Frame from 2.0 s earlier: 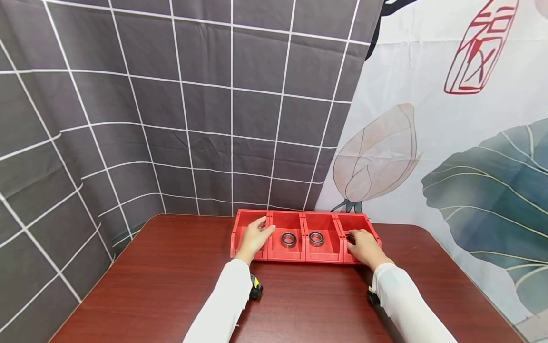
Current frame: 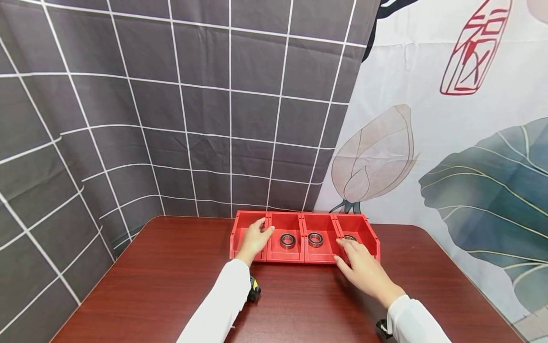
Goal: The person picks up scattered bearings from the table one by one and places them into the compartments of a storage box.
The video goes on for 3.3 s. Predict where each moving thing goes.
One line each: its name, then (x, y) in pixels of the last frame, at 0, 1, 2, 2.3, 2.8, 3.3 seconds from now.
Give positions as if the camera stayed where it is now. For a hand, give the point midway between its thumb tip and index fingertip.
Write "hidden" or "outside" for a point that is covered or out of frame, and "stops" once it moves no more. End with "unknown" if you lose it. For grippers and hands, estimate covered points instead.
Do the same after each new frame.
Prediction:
left hand: (272, 223) (276, 231) (288, 270) (290, 279) (291, 285) unknown
right hand: (339, 252) (334, 259) (326, 269) (323, 273) (320, 280) (319, 282)

